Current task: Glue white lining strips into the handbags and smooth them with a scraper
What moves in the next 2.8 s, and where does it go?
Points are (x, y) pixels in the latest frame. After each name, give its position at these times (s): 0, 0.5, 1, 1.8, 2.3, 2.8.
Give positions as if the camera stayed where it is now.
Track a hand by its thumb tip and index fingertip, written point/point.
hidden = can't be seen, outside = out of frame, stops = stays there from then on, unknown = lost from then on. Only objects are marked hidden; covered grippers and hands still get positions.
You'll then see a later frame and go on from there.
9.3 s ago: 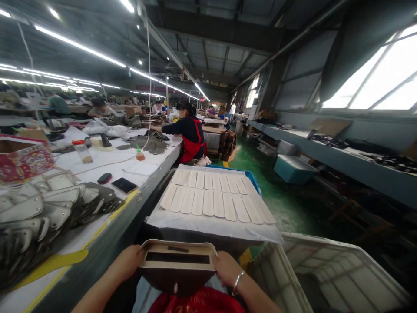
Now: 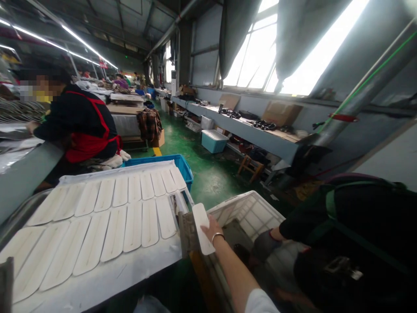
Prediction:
gray lining insert with white base strip: (197, 230) (199, 237) (194, 238) stops
right hand: (202, 228)/(206, 219) (202, 238)/(208, 225) outside/(85, 274) outside outside outside

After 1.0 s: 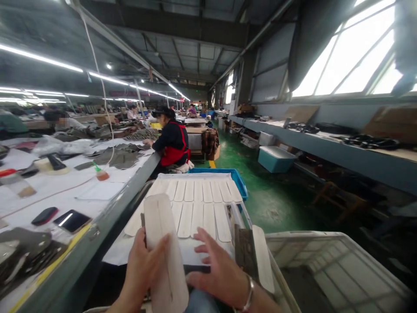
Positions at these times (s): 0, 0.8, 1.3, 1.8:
gray lining insert with white base strip: (163, 252) (129, 279) (133, 303) outside
right hand: (191, 277)/(200, 229) (161, 308)/(161, 255) outside/(155, 272) outside/(131, 296)

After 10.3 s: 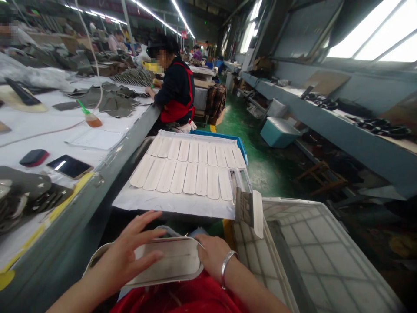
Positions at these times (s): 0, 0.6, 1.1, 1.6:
gray lining insert with white base strip: (160, 262) (153, 263) (151, 263) (146, 263)
left hand: (155, 253)/(159, 230) (98, 257)/(91, 277) (92, 265)/(86, 287) (100, 265)/(96, 280)
right hand: (197, 245)/(193, 245) (198, 250)/(196, 245) (195, 249)/(194, 251) (199, 250)/(200, 256)

